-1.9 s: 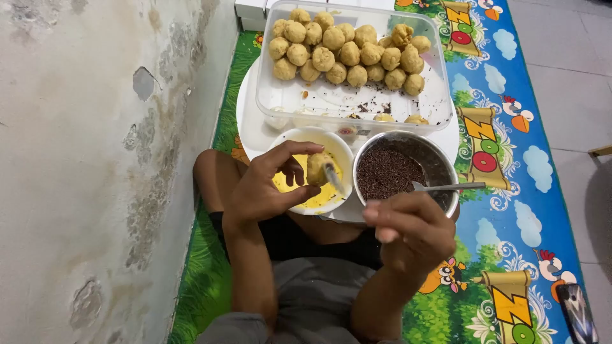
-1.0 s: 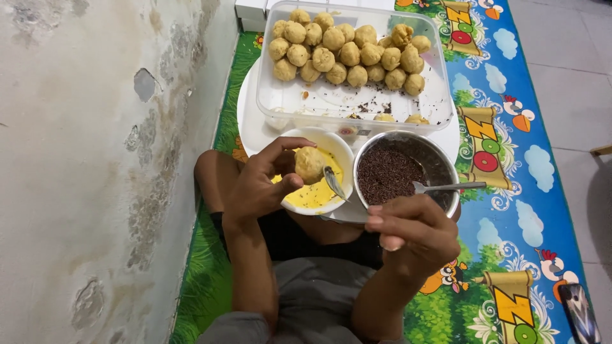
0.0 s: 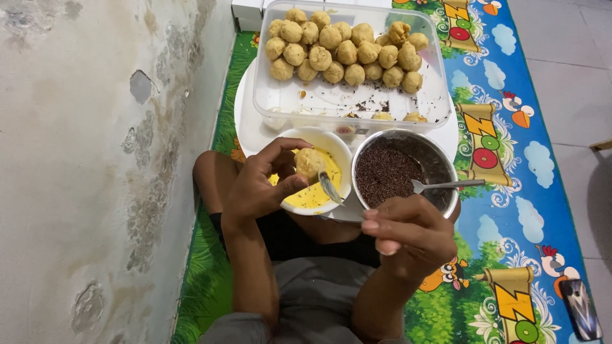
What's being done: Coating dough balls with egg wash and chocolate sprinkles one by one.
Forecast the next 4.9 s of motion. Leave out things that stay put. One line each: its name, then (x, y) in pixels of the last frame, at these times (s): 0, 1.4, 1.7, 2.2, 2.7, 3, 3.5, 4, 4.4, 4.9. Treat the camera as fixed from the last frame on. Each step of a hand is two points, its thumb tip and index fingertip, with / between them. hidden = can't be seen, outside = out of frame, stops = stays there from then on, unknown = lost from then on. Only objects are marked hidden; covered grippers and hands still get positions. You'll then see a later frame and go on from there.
small metal spoon: (343, 204) (347, 191) (351, 186) (350, 186) (350, 188) (344, 197) (344, 196) (340, 197) (345, 186) (347, 189)
left hand: (308, 183)/(309, 148) (318, 193)/(312, 149) (320, 193)/(315, 151) (318, 196)/(316, 154) (319, 195)/(316, 152) (319, 192)/(314, 150) (319, 191)/(315, 148) (319, 192)/(315, 150) (317, 199)/(318, 154) (316, 197)/(319, 155)
right hand: (382, 250)/(366, 228) (366, 219)/(357, 203) (378, 210)/(366, 194) (380, 214)/(368, 197) (391, 212)/(377, 199) (381, 220)/(373, 206) (365, 215)/(364, 211) (356, 211)/(354, 213) (349, 203)/(353, 198) (351, 209)/(354, 202)

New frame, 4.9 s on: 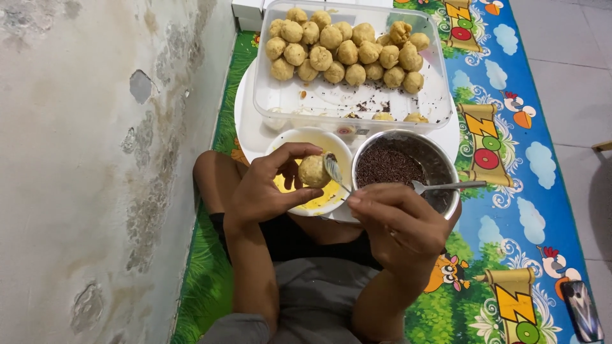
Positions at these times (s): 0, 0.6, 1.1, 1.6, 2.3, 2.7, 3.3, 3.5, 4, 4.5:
dough ball with chocolate sprinkles: (314, 171) (312, 167) (310, 166) (308, 162) (316, 161) (313, 160) (312, 154) (307, 152) (309, 152) (312, 155)
small metal spoon: (347, 189) (348, 189) (345, 197) (341, 198) (352, 185) (352, 186) (337, 198) (343, 204) (346, 203) (331, 211)
left hand: (316, 197)/(319, 154) (316, 190)/(314, 148) (313, 189)/(311, 148) (310, 184)/(308, 142) (319, 186)/(311, 130) (315, 181)/(311, 140) (297, 170)/(312, 144) (294, 163)/(307, 145) (292, 160)/(308, 146) (295, 158)/(315, 145)
right hand: (351, 209)/(354, 202) (357, 202)/(354, 211) (361, 220)/(355, 223) (359, 217)/(360, 229) (357, 194)/(356, 200) (360, 200)/(361, 208) (337, 238)/(338, 221) (349, 237)/(350, 229) (347, 236)/(348, 230) (383, 235)/(377, 232)

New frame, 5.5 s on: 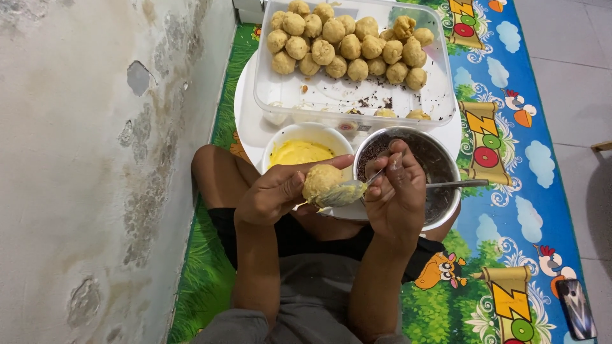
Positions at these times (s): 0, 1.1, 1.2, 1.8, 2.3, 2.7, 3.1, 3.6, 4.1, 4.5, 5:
dough ball with chocolate sprinkles: (322, 184) (311, 130) (309, 130) (309, 132) (306, 133) (304, 134) (303, 135) (302, 130) (300, 131) (280, 123) (280, 126)
small metal spoon: (364, 185) (348, 178) (356, 178) (366, 178) (355, 181) (358, 182) (348, 179) (345, 177) (340, 177) (333, 166) (301, 180)
left hand: (297, 177)/(339, 159) (303, 145)/(301, 120) (299, 145)/(300, 120) (298, 145)/(301, 122) (296, 144)/(302, 124) (294, 145)/(296, 124) (279, 141)/(309, 127) (280, 142)/(303, 120) (279, 144)/(301, 129) (268, 134)/(276, 118) (272, 137)/(272, 114)
right hand: (398, 158)/(396, 148) (344, 206)/(345, 207) (354, 200)/(355, 201) (360, 200)/(357, 205) (351, 208)/(341, 210) (349, 206)/(345, 209) (347, 203)/(341, 207) (335, 205)/(331, 207) (332, 206)/(330, 206) (330, 185)/(333, 174) (300, 187)/(295, 177)

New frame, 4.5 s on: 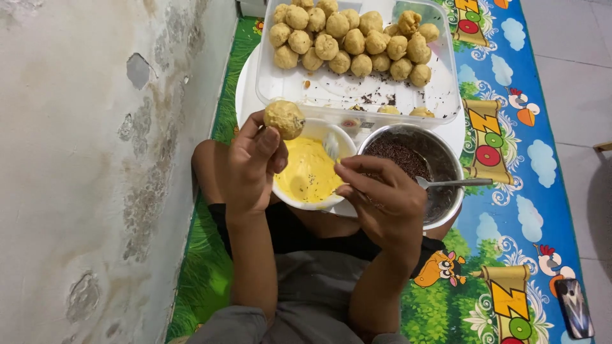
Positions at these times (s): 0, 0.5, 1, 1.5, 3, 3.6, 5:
dough ball with chocolate sprinkles: (284, 119) (284, 122) (299, 126) (400, 150) (414, 146) (395, 134) (316, 131)
small metal spoon: (338, 163) (305, 178) (332, 179) hidden (329, 189) (340, 182) (352, 153)
left hand: (272, 130)/(280, 114) (276, 133)/(276, 109) (294, 141)/(290, 107) (389, 172)/(405, 130) (411, 139)/(429, 136) (387, 135)/(403, 121) (309, 129)/(311, 115)
right hand: (335, 183)/(338, 172) (303, 185)/(299, 174) (331, 189)/(325, 186) (324, 223)/(305, 205) (324, 215)/(310, 216) (337, 210)/(325, 209) (357, 182)/(358, 177)

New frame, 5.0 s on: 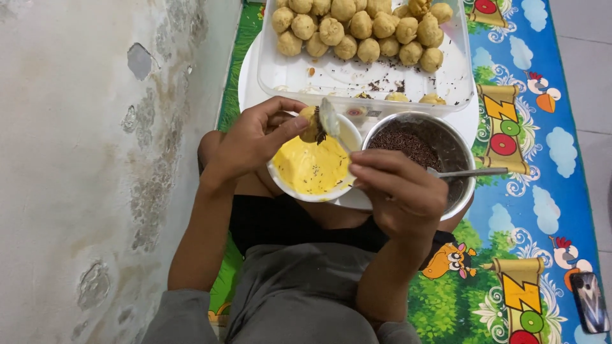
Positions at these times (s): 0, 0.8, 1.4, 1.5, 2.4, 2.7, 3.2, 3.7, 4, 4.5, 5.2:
dough ball with chocolate sprinkles: (312, 124) (304, 114) (309, 127) (308, 125) (343, 53) (378, 56) (341, 64) (309, 69) (295, 64) (288, 77) (288, 77)
small metal spoon: (346, 148) (353, 163) (355, 155) (355, 155) (353, 161) (346, 172) (345, 174) stops
left hand: (304, 122)/(308, 108) (289, 120)/(300, 95) (297, 135)/(307, 103) (297, 135)/(306, 102) (340, 58)/(341, 39) (383, 50)/(379, 45) (337, 70)/(342, 63) (297, 80)/(309, 63) (277, 70)/(294, 55) (269, 70)/(287, 58) (317, 29)/(319, 19)
right hand: (351, 178)/(352, 173) (355, 186)/(355, 186) (360, 174)/(357, 170) (364, 174)/(360, 166) (361, 180)/(362, 163) (353, 190)/(350, 175) (359, 197)/(352, 178) (354, 200)/(347, 182) (354, 203)/(348, 185) (350, 199)/(348, 183) (352, 196)/(347, 179)

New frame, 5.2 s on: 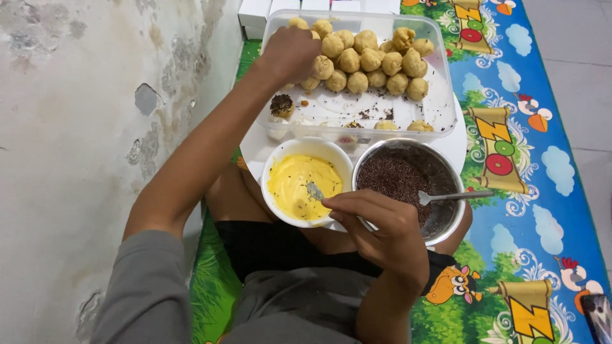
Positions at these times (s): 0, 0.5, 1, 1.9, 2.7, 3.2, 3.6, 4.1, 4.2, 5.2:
small metal spoon: (325, 201) (338, 193) (328, 186) (329, 194) (353, 190) (301, 185) (290, 201) (293, 182) (288, 196) (377, 179)
plain dough ball: (297, 25) (296, 26) (285, 45) (272, 153) (281, 168) (265, 153) (267, 153) (267, 155) (266, 155) (291, 172)
left hand: (303, 65)/(304, 56) (282, 58)/(291, 53) (305, 63)/(284, 59) (282, 166)/(267, 142) (290, 187)/(278, 154) (276, 162)/(263, 135) (280, 164)/(267, 137) (282, 164)/(268, 137) (279, 165)/(268, 137) (312, 201)/(295, 149)
right hand: (335, 218)/(328, 202) (345, 206)/(341, 189) (338, 197)/(335, 183) (346, 192)/(339, 191) (402, 196)/(391, 196) (306, 189)/(300, 191) (294, 209)/(287, 206) (298, 190)/(290, 185) (292, 205)/(287, 200) (463, 186)/(439, 183)

